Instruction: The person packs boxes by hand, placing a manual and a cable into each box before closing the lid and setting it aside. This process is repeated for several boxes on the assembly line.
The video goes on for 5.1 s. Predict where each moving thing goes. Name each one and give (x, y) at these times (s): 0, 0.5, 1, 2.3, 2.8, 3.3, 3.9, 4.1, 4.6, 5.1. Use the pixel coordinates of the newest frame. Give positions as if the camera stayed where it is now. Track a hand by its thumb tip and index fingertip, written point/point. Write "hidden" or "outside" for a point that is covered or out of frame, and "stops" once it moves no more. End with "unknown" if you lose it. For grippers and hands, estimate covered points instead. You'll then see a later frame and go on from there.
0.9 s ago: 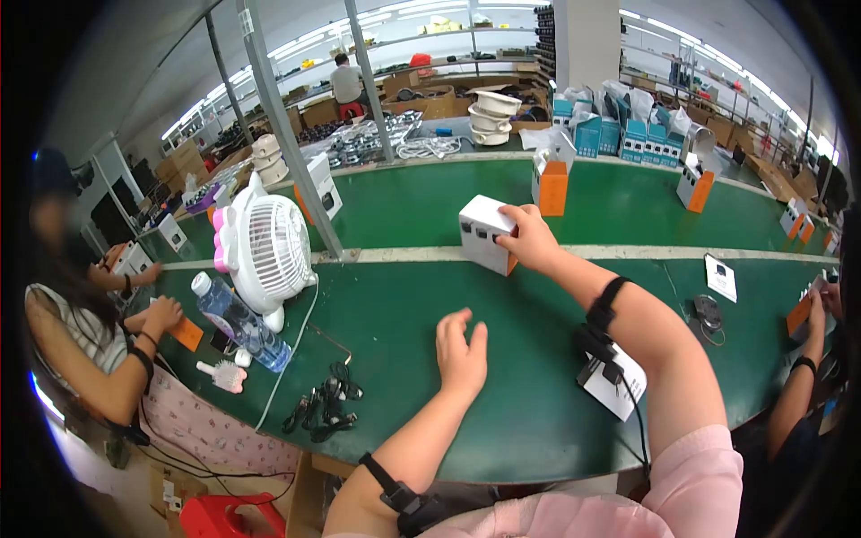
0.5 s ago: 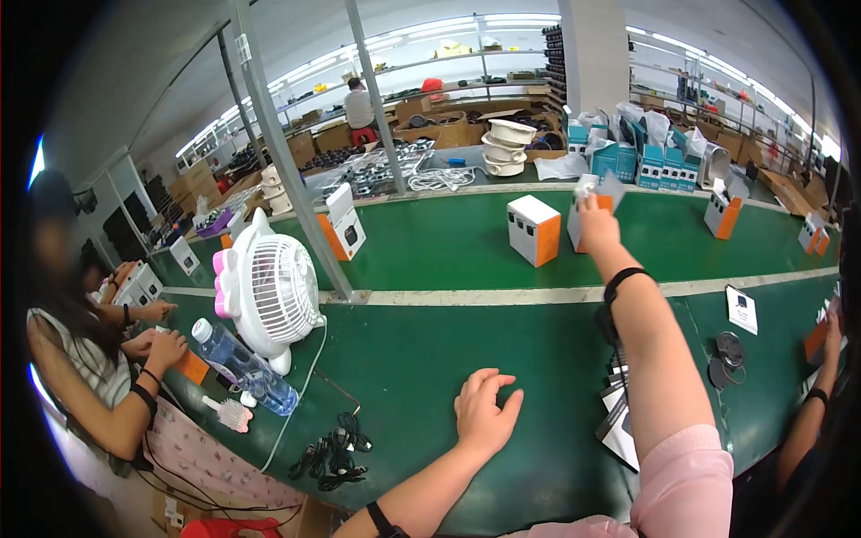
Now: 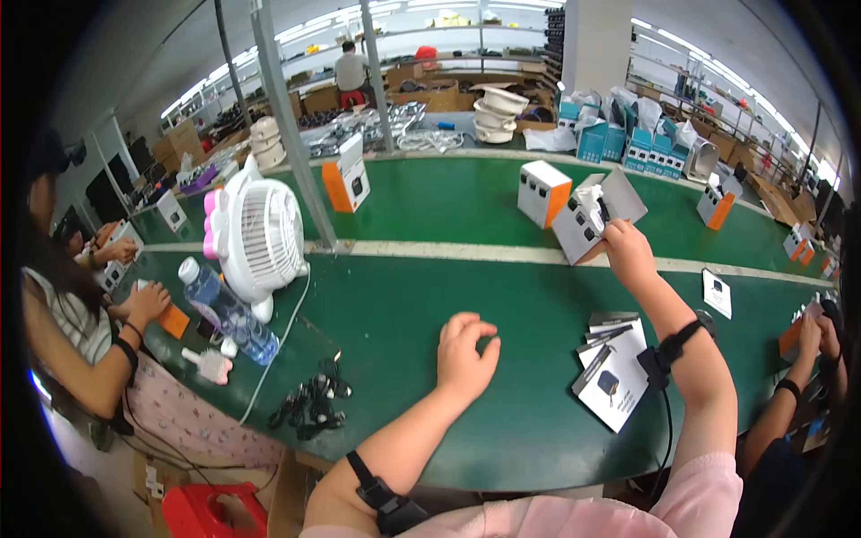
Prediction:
white and orange box with cable inside: (588, 227) (511, 386) (524, 403) (508, 386) stops
white paper manual: (611, 386) (611, 386) (611, 386) (666, 392) (615, 435) (592, 473) (518, 371) (527, 380) (526, 372) (525, 368)
left hand: (496, 341)/(490, 331) (476, 353)/(480, 315) (486, 378)/(505, 355) (531, 435)/(535, 377) (571, 432)/(564, 415) (569, 452)/(568, 440) (515, 421)/(517, 404) (520, 425)/(519, 405) (501, 423)/(489, 383) (501, 421)/(494, 384)
right hand: (611, 241)/(606, 235) (581, 390)/(569, 380) (604, 410)/(609, 375) (707, 357)/(690, 359) (650, 428)/(634, 395) (593, 478)/(618, 422) (558, 357)/(556, 352) (564, 372)/(564, 369) (561, 363)/(559, 352) (546, 358)/(542, 344)

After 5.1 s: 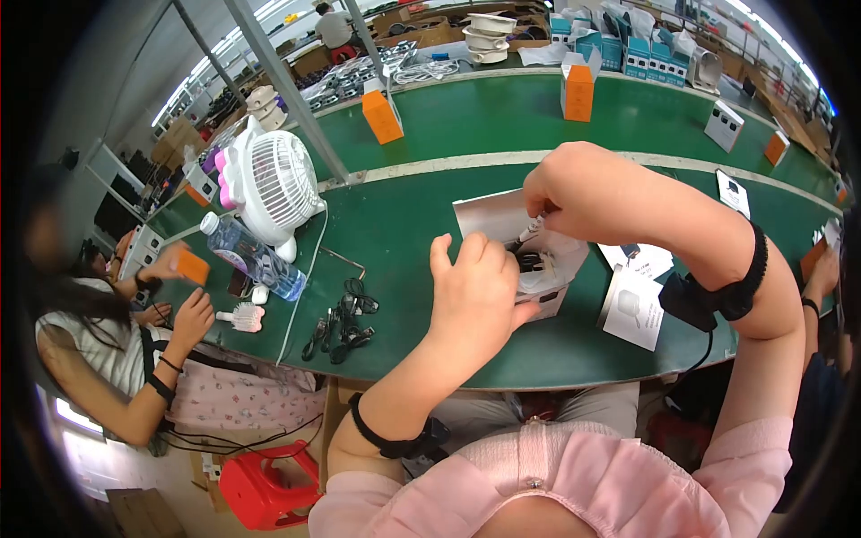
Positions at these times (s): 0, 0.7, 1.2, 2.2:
white and orange box with cable inside: (531, 269) (530, 276) (516, 276) (513, 274)
left hand: (524, 308)/(510, 266) (524, 313)/(519, 261) (502, 280)/(463, 219) (484, 273)/(488, 260)
right hand: (556, 230)/(551, 217) (539, 257)/(530, 253) (559, 272)/(547, 222) (549, 280)/(524, 262)

